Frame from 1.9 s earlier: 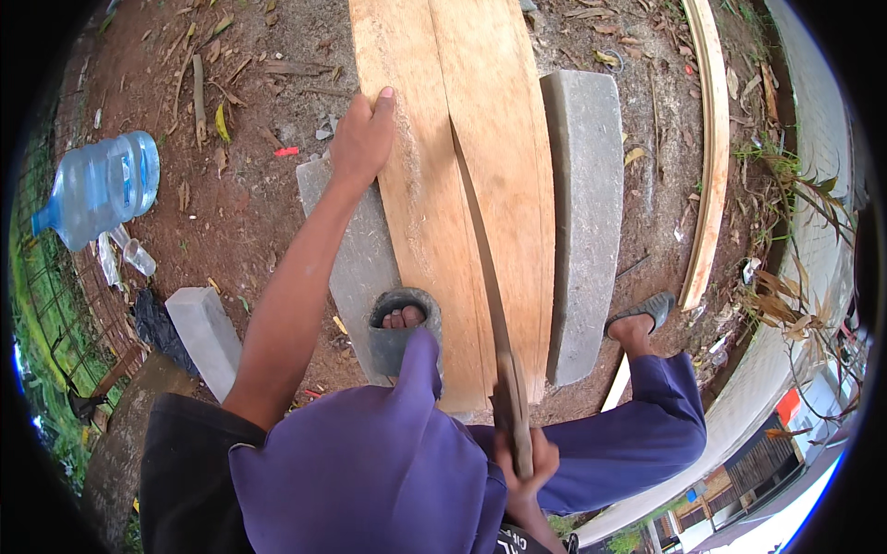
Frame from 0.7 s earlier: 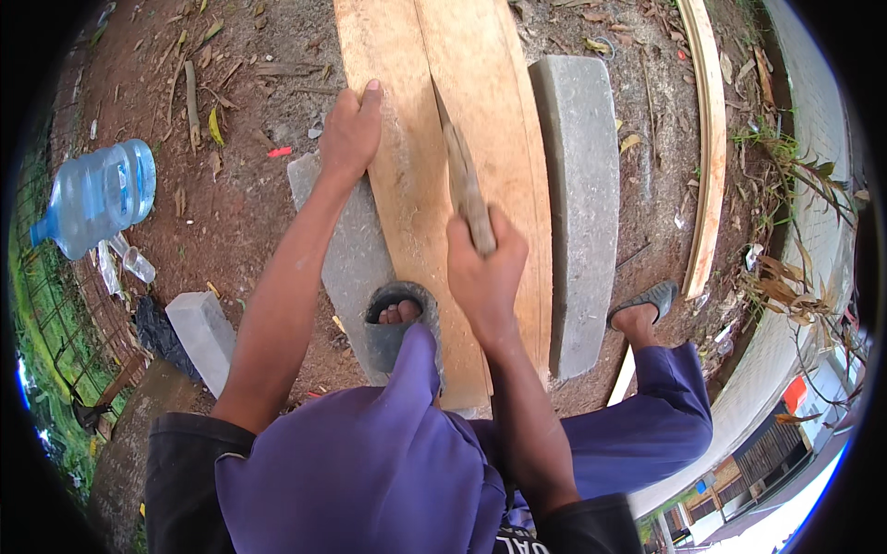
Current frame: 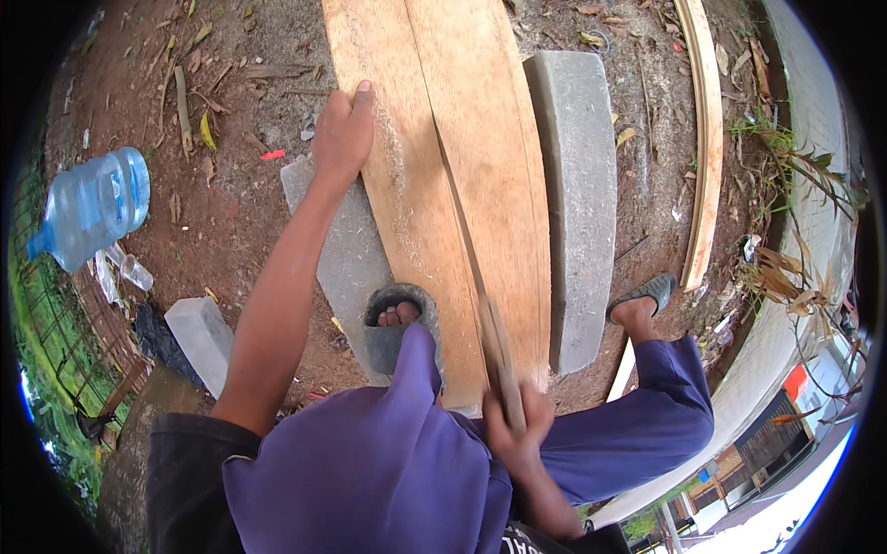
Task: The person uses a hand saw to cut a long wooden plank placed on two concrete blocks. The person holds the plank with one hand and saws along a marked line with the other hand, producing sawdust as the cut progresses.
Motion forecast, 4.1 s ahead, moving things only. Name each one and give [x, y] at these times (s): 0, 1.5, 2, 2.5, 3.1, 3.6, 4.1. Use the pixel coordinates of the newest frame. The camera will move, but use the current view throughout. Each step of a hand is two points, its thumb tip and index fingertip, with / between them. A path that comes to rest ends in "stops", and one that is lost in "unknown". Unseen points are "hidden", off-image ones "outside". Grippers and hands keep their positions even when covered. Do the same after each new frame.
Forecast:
hand saw with wooden handle: [485, 305] [477, 272] [474, 281] [474, 273] [494, 358] stops
right hand: [486, 386]/[493, 388] [483, 361]/[489, 364] [479, 365]/[484, 367] [479, 359]/[485, 359] [497, 425]/[508, 436] [494, 429]/[502, 424] [491, 422]/[499, 426]

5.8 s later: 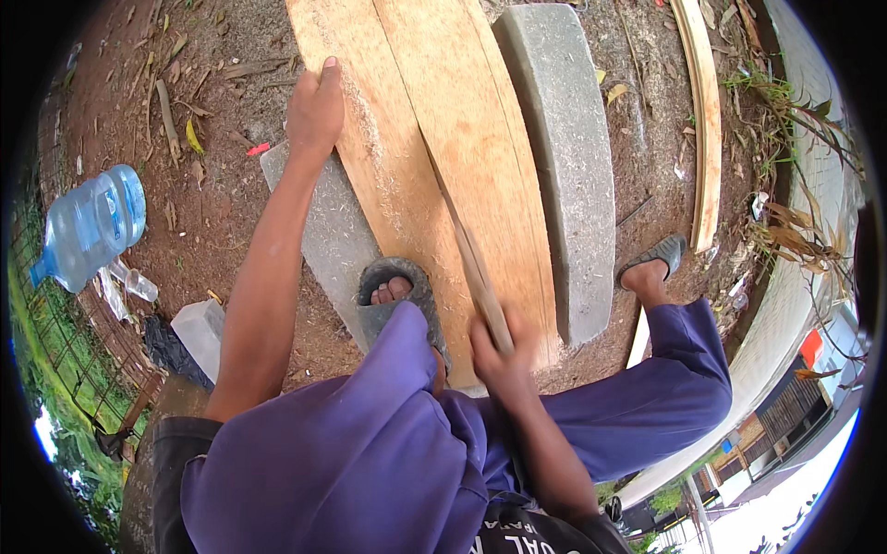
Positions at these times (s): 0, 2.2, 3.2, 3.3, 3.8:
hand saw with wooden handle: [464, 242] [482, 289] [496, 301] [507, 337] [507, 360]
long wide wooden plank: [423, 108] [355, 26] [355, 26] [355, 26] [357, 12]
left hand: [330, 61]/[326, 96] [279, 221]/[284, 205] [372, 260]/[367, 247] [365, 289]/[360, 273] [394, 353]/[390, 337]
right hand: [477, 341]/[489, 346] [458, 321]/[473, 317] [437, 335]/[447, 306] [458, 345]/[468, 307] [525, 330]/[534, 314]

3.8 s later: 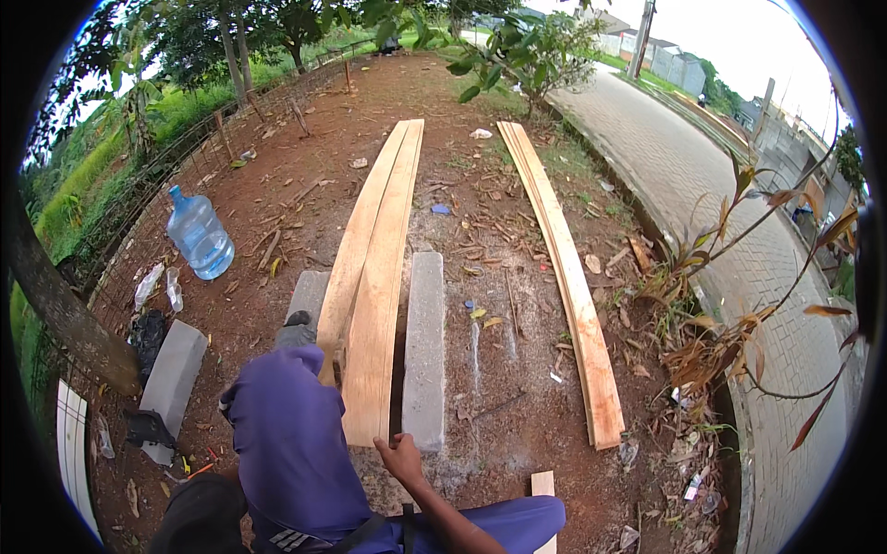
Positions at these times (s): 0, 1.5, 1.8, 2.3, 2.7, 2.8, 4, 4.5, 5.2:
hand saw with wooden handle: [344, 346] [344, 346] [344, 346] [340, 318] [336, 330] [334, 350] [318, 355] [320, 357] [336, 304]
long wide wooden plank: [371, 256] [366, 258] [378, 276] [385, 281] [386, 282] [382, 280] [389, 301] [390, 301] [402, 293]
left hand: [284, 394]/[287, 401] [310, 338]/[306, 329] [331, 370]/[326, 352] [335, 374]/[326, 355] [336, 372]/[325, 352] [335, 372]/[324, 352] [333, 372]/[329, 355] [330, 372]/[326, 354] [337, 369]/[334, 351]
right hand: [376, 437]/[393, 442] [368, 423]/[388, 441] [378, 436]/[398, 449] [341, 353]/[368, 340] [342, 374]/[359, 366] [349, 407]/[363, 395] [331, 411]/[341, 392] [338, 403]/[345, 388] [352, 339]/[353, 339]

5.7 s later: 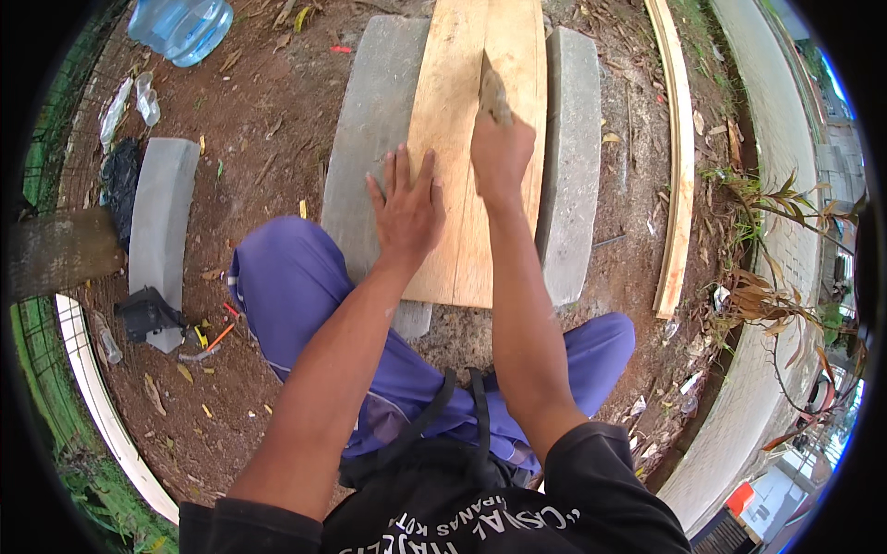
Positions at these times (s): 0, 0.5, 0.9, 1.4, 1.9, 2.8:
hand saw with wooden handle: [492, 90] [489, 89] [480, 118] [482, 119] [471, 131] [457, 255]
long wide wooden plank: [484, 66] [481, 75] [471, 72] [475, 72] [479, 72] [469, 77]
right hand: [485, 135]/[484, 142] [483, 142]/[481, 149] [478, 185]/[476, 183] [472, 189]/[471, 179] [461, 181]/[464, 170] [449, 317]/[468, 284]

